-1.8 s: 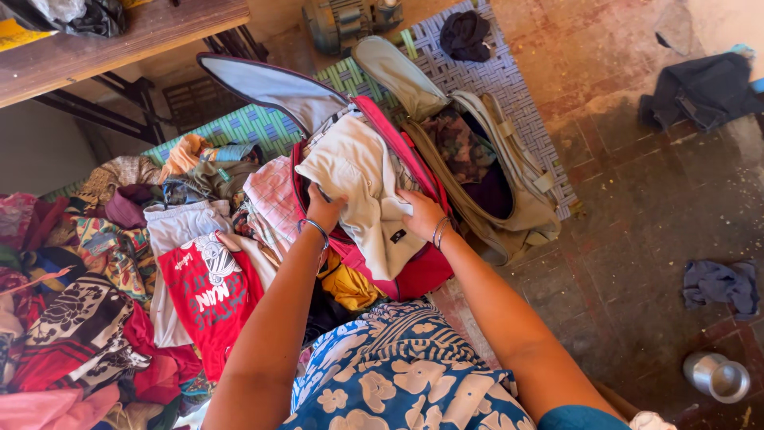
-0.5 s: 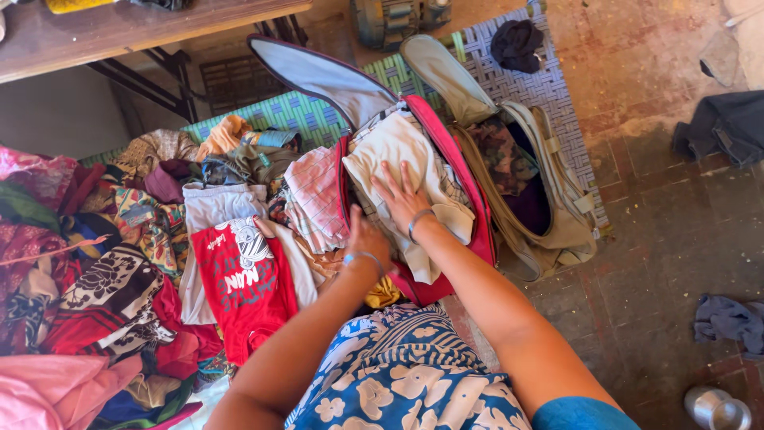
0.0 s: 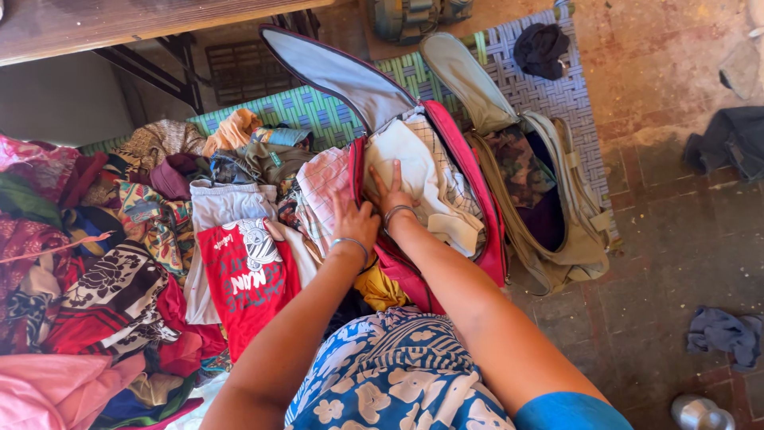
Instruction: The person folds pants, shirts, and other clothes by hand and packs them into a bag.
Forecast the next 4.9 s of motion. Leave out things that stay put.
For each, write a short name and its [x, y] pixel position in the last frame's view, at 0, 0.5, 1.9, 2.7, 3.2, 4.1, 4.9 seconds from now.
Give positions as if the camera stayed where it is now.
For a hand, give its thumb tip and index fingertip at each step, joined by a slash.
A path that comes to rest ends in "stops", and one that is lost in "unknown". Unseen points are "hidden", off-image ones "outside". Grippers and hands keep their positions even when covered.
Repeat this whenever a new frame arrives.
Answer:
cream folded pants: [412, 179] [422, 188] [403, 187] [398, 181] [395, 178] [397, 175] [402, 177]
left hand: [372, 225]/[372, 223] [405, 275]/[405, 264] [417, 285]/[421, 277] [403, 229]/[403, 167] [395, 215]/[403, 158] [389, 204]/[402, 142] [375, 181]/[403, 146]
right hand: [408, 201]/[362, 190] [400, 205]/[370, 189] [400, 247]/[391, 223] [411, 244]/[405, 190] [401, 226]/[401, 169] [393, 221]/[401, 178] [419, 236]/[406, 204]

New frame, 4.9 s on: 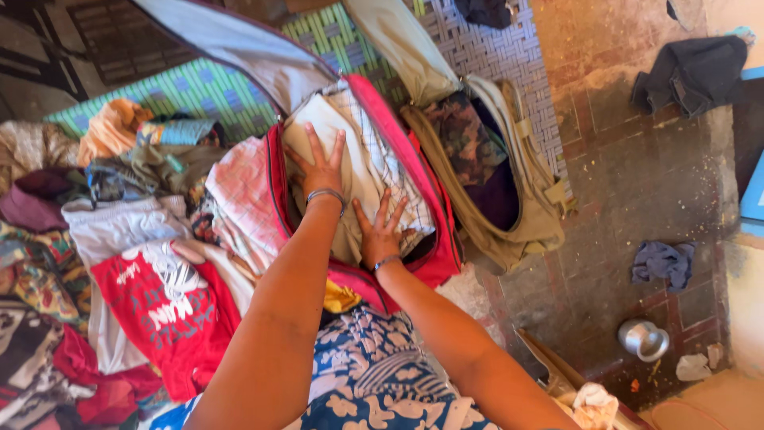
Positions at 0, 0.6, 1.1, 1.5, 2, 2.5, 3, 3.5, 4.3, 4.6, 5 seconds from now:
red printed T-shirt: [167, 313] [167, 313] [167, 313] [167, 313] [186, 311] [184, 346] [242, 408] [311, 365] [371, 224] [371, 212] [380, 202]
left hand: [316, 179]/[344, 134] [282, 257]/[284, 243] [188, 319]/[147, 342] [166, 285]/[121, 255] [157, 254]/[148, 221] [179, 292]/[181, 272] outside/[275, 409] [259, 340]/[236, 301] [330, 167]/[322, 135] [317, 185]/[319, 138] [314, 171]/[331, 141]
right hand: [374, 236]/[355, 201] [389, 257]/[375, 215] [379, 275]/[378, 253] [338, 307]/[331, 293] [320, 342]/[310, 334] [293, 352]/[285, 344] [291, 314]/[268, 311] [390, 305]/[351, 295] [419, 225]/[419, 203] [424, 229]/[434, 204] [375, 248]/[355, 227]

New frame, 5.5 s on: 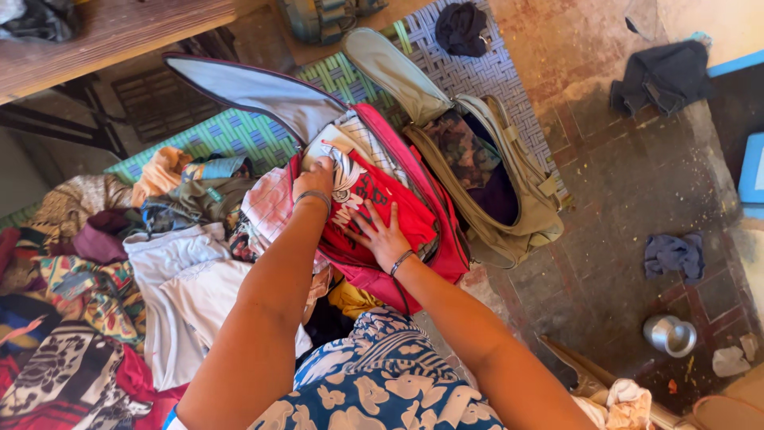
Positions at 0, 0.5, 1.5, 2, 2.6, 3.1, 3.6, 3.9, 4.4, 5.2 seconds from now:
red printed T-shirt: [376, 203] [376, 198] [366, 192] [371, 200] stops
off-white folded garment: [215, 301] [215, 301] [215, 301] [215, 301] [215, 301] [215, 301] [215, 301] [230, 356] [229, 371] [311, 350]
left hand: [322, 173]/[318, 160] [325, 165]/[317, 147] [358, 202]/[340, 139] [351, 203]/[346, 161] [211, 289]/[183, 257] [211, 286]/[182, 251] [207, 282]/[188, 261] [208, 302]/[216, 286] [216, 339]/[203, 311] [297, 362]/[310, 320]
right hand: [371, 241]/[344, 226] [368, 233]/[338, 218] [380, 222]/[357, 190] [386, 227]/[361, 192] [318, 265]/[314, 250] [298, 320]/[295, 309] [232, 333]/[218, 316] [227, 323]/[194, 296] [243, 321]/[231, 307] [325, 274]/[294, 268]

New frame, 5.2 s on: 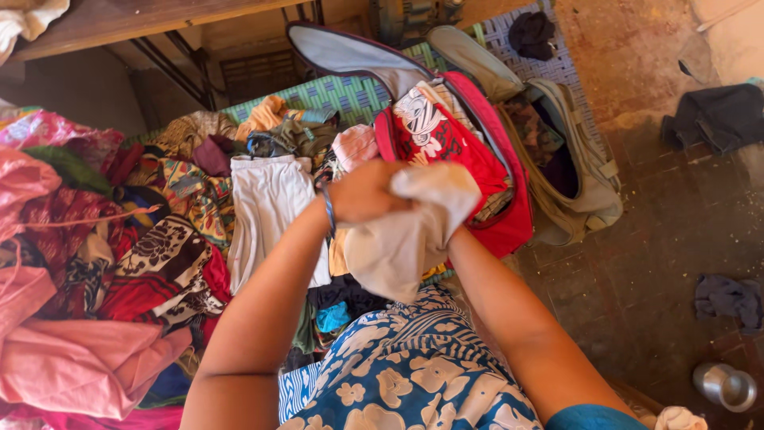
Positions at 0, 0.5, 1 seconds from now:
off-white folded garment: [406, 229] [432, 170] [484, 119]
left hand: [411, 209]/[421, 183] [412, 131]/[412, 111] [412, 80]/[415, 63]
right hand: [416, 185]/[387, 183] [513, 188]/[470, 186] [516, 170]/[520, 161]

